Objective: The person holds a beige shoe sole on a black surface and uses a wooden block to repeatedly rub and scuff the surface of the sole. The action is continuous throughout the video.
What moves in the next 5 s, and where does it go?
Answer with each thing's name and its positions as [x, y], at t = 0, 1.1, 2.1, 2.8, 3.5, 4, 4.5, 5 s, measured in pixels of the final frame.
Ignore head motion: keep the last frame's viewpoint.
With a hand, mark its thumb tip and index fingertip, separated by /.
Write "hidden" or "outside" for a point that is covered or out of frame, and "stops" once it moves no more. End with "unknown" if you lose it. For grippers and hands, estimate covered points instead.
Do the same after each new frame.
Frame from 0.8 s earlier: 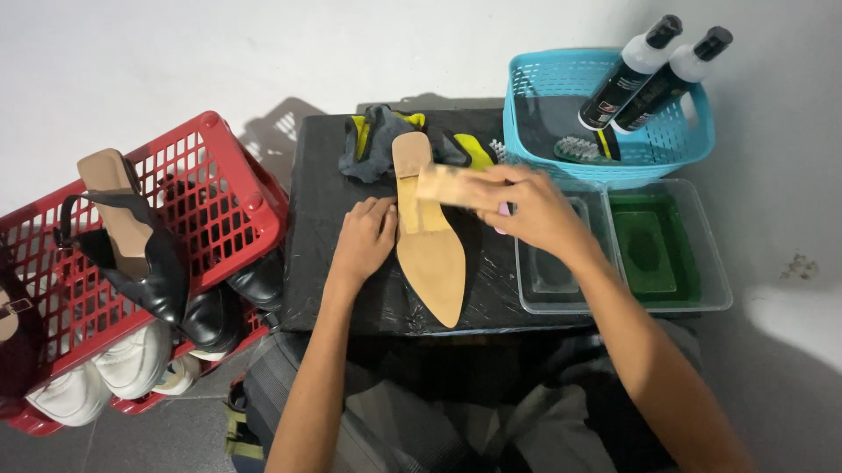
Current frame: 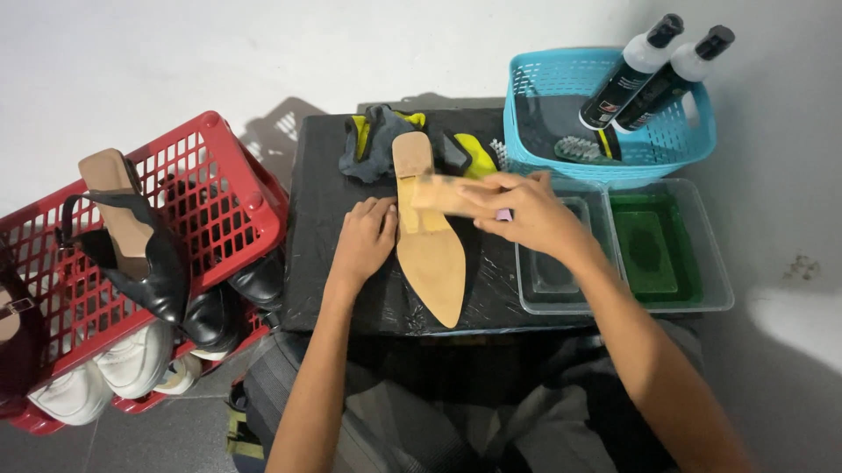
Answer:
right hand: [476, 226]/[472, 207] [474, 234]/[462, 208] [467, 230]/[463, 200] [466, 217]/[468, 193] [469, 223]/[469, 193] [466, 228]/[459, 188] stops

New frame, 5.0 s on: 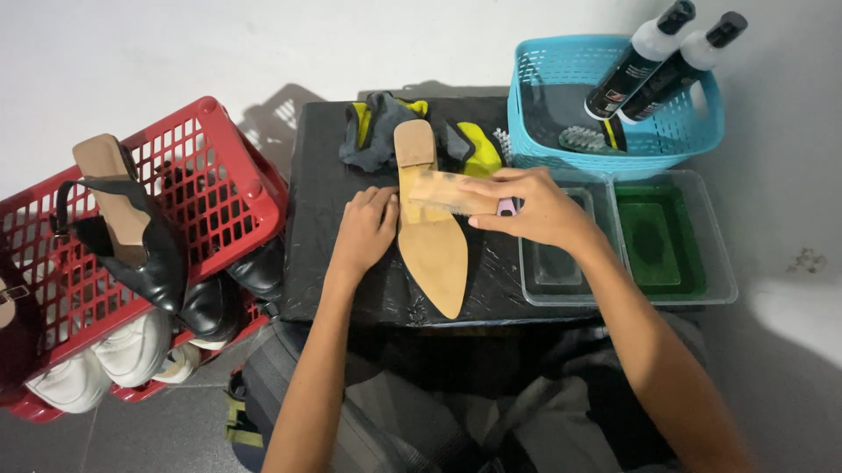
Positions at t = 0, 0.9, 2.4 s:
right hand: [470, 222]/[459, 183] [476, 221]/[477, 213] [470, 226]/[467, 200]

